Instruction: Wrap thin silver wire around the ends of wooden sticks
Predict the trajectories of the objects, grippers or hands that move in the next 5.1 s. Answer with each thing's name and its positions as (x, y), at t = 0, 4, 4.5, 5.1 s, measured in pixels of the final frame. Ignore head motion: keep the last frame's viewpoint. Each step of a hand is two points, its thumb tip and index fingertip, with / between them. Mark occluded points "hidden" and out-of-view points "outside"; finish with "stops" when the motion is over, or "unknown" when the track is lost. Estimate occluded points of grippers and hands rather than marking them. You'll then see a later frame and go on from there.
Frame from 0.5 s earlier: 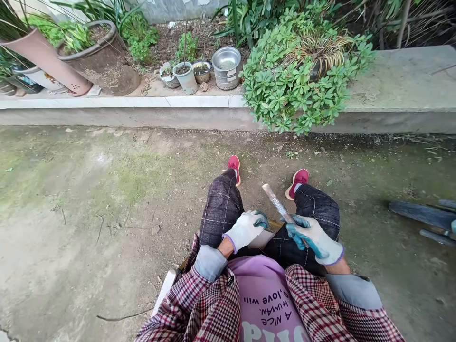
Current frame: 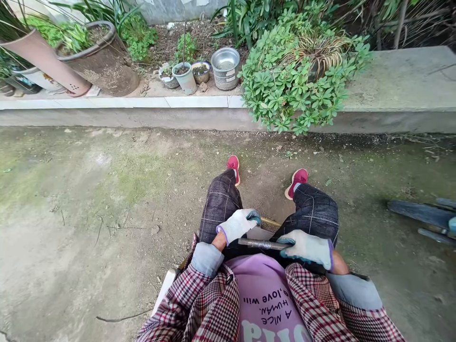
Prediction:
wooden stick wrapped with silver wire: (265, 245) (272, 230) (273, 239) (274, 214)
right hand: (286, 254)/(285, 254) (284, 246)/(284, 246) (282, 246)/(280, 247) (280, 227)/(282, 231)

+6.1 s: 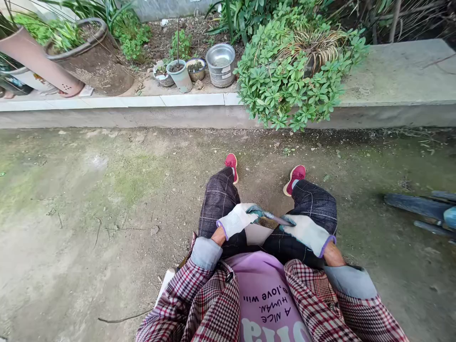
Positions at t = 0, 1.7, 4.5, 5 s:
wooden stick wrapped with silver wire: (274, 219) (271, 161) (320, 117) (313, 116)
left hand: (258, 216)/(261, 217) (264, 144)/(266, 147) unknown
right hand: (283, 228)/(280, 226) (275, 165)/(280, 167) (317, 114)/(309, 123) (305, 117)/(301, 126)

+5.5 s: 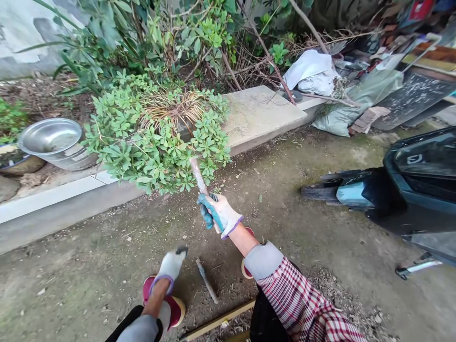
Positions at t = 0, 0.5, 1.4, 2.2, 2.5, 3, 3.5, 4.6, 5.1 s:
wooden stick wrapped with silver wire: (202, 186) (172, 220) (188, 206) (186, 218) (187, 270) (188, 219) (185, 249) (185, 253) (195, 228)
right hand: (197, 193)/(200, 202) (175, 232)/(184, 235) (185, 213)/(189, 218) (189, 229)/(193, 232) (202, 268)/(209, 263) (186, 228)/(198, 228) (186, 255)/(192, 258) (188, 262)/(194, 259) (198, 235)/(206, 236)

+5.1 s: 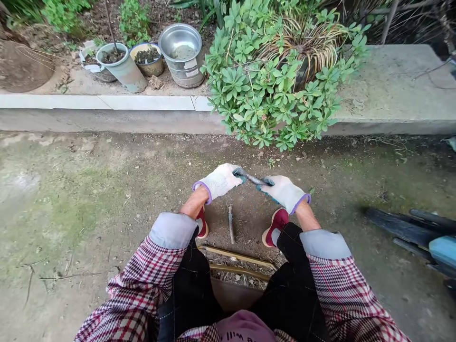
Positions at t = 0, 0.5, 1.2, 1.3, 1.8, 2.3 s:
wooden stick wrapped with silver wire: (257, 181) (268, 171) (257, 184) (256, 178) (257, 179) (256, 172)
left hand: (241, 182)/(242, 184) (244, 180)/(248, 180) (241, 182)/(240, 185) (242, 182)/(242, 184) (251, 178)/(251, 176) (257, 175)/(250, 174)
right hand: (258, 188)/(263, 192) (267, 179)/(260, 182) (258, 190)/(264, 195) (256, 185)/(263, 191) (259, 181)/(258, 192) (256, 180)/(255, 174)

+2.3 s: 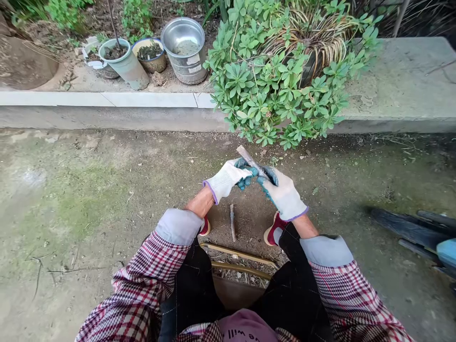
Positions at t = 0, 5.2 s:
wooden stick wrapped with silver wire: (259, 170) (264, 189)
left hand: (260, 173)/(253, 172) (255, 192)/(251, 195)
right hand: (259, 179)/(258, 172) (262, 194)/(269, 200)

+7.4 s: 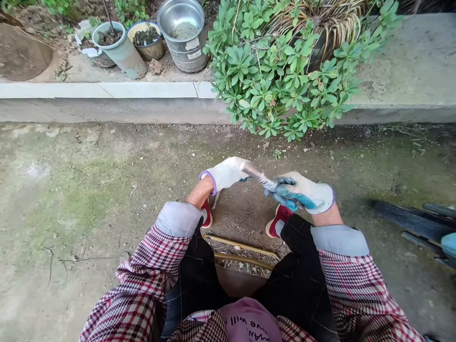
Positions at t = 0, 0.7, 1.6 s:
wooden stick wrapped with silver wire: (268, 183) (269, 165) (263, 184)
right hand: (272, 191)/(270, 195) (269, 173)/(275, 179) (267, 191)/(272, 194)

